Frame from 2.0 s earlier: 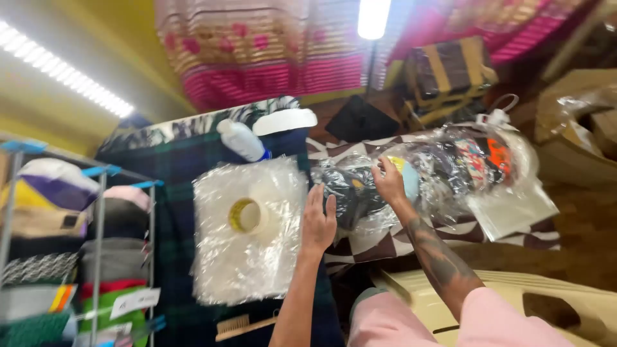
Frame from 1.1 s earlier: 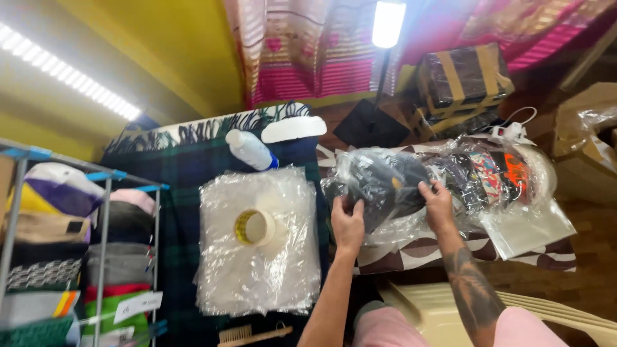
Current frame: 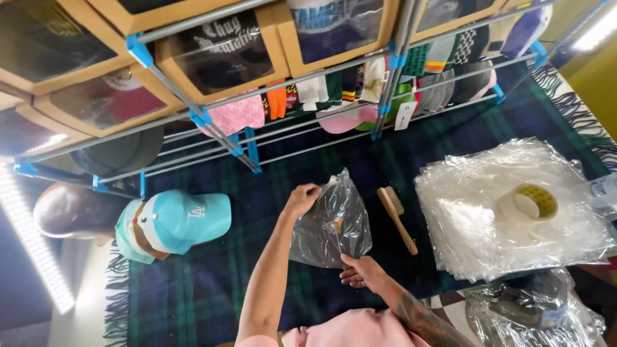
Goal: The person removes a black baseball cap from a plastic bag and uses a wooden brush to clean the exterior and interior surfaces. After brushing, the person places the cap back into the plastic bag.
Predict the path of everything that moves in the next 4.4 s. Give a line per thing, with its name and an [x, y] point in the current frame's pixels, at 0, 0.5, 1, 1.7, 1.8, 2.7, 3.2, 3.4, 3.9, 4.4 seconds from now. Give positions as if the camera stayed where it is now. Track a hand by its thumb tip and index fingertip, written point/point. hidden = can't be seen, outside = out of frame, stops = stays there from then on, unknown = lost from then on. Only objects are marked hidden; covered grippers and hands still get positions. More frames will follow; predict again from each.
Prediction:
left hand: [321, 189]/[322, 192] [332, 171]/[333, 176] [305, 170]/[306, 169] [321, 199]/[324, 179] [320, 198]/[322, 178] [322, 194]/[327, 194] [325, 198]/[329, 195] [322, 193]/[325, 193] [321, 198]/[317, 199] [323, 203]/[313, 207]
right hand: [340, 254]/[343, 271] [344, 252]/[343, 269] [354, 246]/[356, 262] [339, 201]/[336, 178] [328, 193]/[328, 184] [328, 186]/[326, 187] [331, 190]/[331, 194] [329, 190]/[341, 199] [339, 187]/[338, 176] [342, 208]/[332, 196]

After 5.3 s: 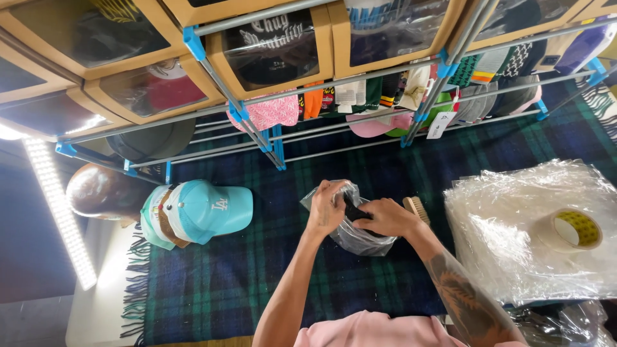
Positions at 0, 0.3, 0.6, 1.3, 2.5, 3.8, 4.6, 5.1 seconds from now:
black baseball cap with yellow logo: [359, 220] [359, 186] [354, 193] [387, 187] [362, 261] [362, 261] [362, 261] [362, 252]
clear plastic bag: [351, 221] [352, 186] [342, 190] [337, 184] [261, 239] [347, 227] [463, 162] [450, 174]
wooden brush: [419, 215] [419, 215] [419, 215] [419, 215] [419, 215] [419, 215] [419, 215] [428, 225]
left hand: [340, 199]/[348, 184] [315, 175]/[306, 172] [289, 188]/[298, 188] [307, 223]/[311, 226] [264, 258]/[257, 253] [303, 213]/[304, 222] [328, 224]/[326, 229] [338, 271]/[337, 283]
right hand: [354, 224]/[360, 219] [398, 198]/[393, 196] [400, 202]/[397, 199] [427, 182]/[427, 177] [356, 223]/[355, 195] [393, 198]/[392, 199] [531, 152]/[542, 155] [417, 243]/[430, 236]

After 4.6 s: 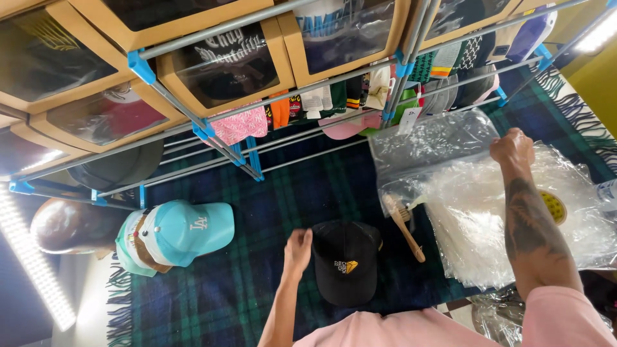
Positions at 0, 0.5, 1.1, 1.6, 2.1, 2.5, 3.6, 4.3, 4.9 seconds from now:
black baseball cap with yellow logo: [346, 261] [345, 254] [341, 230] [325, 210] [294, 200] [284, 200] [309, 186] [326, 198] [314, 200]
clear plastic bag: [432, 154] [417, 171] stops
wooden brush: [404, 227] [403, 222] [366, 260] [316, 234] [350, 258] [359, 259] [352, 242] [339, 209] [331, 189]
left hand: [309, 229]/[309, 234] [325, 275]/[325, 287] [327, 260]/[326, 254] [312, 237]/[309, 220] [257, 227]/[280, 204] [267, 226]/[279, 203] [322, 231]/[299, 203] [313, 229]/[323, 220] [316, 233]/[303, 214]
right hand: [494, 138]/[504, 139] [399, 237]/[411, 228] [370, 271]/[379, 271] [324, 238]/[338, 242] [363, 254]/[375, 266] [370, 254]/[373, 266] [372, 237]/[369, 258] [351, 204]/[362, 214] [339, 187]/[346, 198]

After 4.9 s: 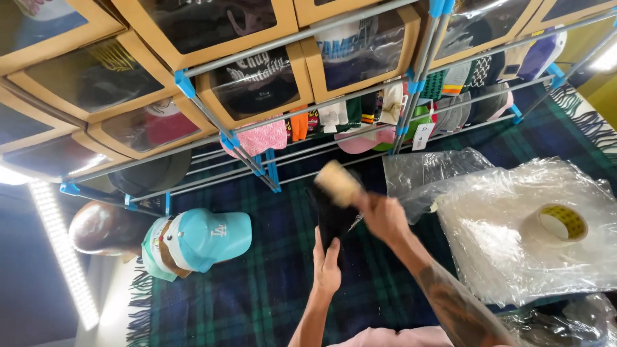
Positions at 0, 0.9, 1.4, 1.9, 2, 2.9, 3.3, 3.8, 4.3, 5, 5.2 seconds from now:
black baseball cap with yellow logo: [334, 207] [315, 203] [319, 199] [313, 198] [326, 199] [331, 207] [331, 207] [312, 212] [312, 201] [301, 216] [302, 214]
wooden brush: [351, 193] [357, 231] [348, 260] [368, 225] [339, 232] [335, 242] [338, 249] [366, 207] [327, 226] [374, 185] [365, 206]
left hand: [334, 240]/[321, 222] [283, 222]/[297, 206] [283, 224]/[302, 208] [270, 222]/[295, 201] [291, 219]/[313, 207] [304, 236]/[318, 228] [285, 235]/[300, 216] [314, 239]/[316, 218] [309, 234]/[308, 222] [260, 246]/[276, 216] [262, 246]/[277, 216]
right hand: [357, 197]/[364, 208] [359, 232]/[375, 240] [350, 264]/[371, 264] [370, 227]/[379, 234] [341, 235]/[355, 241] [341, 243]/[351, 258] [340, 251]/[353, 257] [371, 212]/[382, 223] [333, 231]/[342, 243] [379, 185]/[387, 198] [373, 207]/[383, 215]

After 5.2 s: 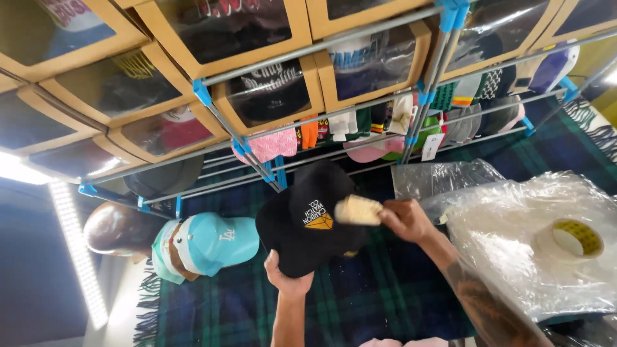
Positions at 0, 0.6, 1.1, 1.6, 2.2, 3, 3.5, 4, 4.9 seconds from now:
black baseball cap with yellow logo: [310, 218] [315, 201] [312, 206] [325, 203] [329, 207] [343, 209] [301, 203] [319, 213] [314, 223]
wooden brush: [373, 212] [342, 212] [376, 254] [354, 212] [337, 208] [328, 244] [355, 245] [345, 236] [359, 215]
left hand: [270, 249]/[286, 219] [310, 235]/[302, 219] [280, 229]/[291, 208] [344, 249]/[318, 215] [343, 253]/[334, 218] [314, 247]/[333, 237] [284, 237]/[290, 223] [308, 237]/[311, 207] [314, 228]/[309, 218]
right hand: [381, 213]/[391, 221] [341, 218]/[361, 222] [376, 254]/[399, 252] [355, 217]/[378, 230] [345, 211]/[354, 227] [338, 239]/[339, 266] [364, 246]/[364, 259] [354, 235]/[361, 252] [367, 215]/[368, 242]

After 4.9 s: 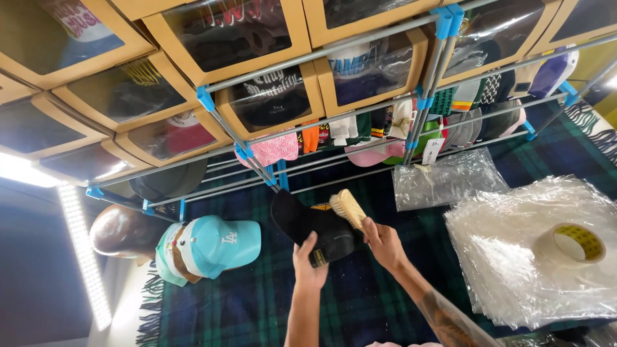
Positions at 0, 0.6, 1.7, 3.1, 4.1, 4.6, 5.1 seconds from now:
black baseball cap with yellow logo: [314, 227] [312, 223] [316, 231] [333, 219] [308, 231] [320, 228] [300, 230]
wooden brush: [359, 220] [365, 237] [360, 228] [376, 208] [352, 214] [349, 202] [350, 243]
left hand: [314, 233]/[310, 222] [307, 231]/[303, 229] [334, 228]/[319, 227] [331, 253]/[353, 252] [328, 228]/[331, 231] [327, 226]/[332, 228] [322, 215]/[329, 215]
right hand: [366, 219]/[368, 247] [373, 240]/[373, 246] [349, 244]/[354, 250] [358, 225]/[366, 228] [363, 224]/[354, 218] [362, 208]/[357, 188] [363, 249]/[360, 254]

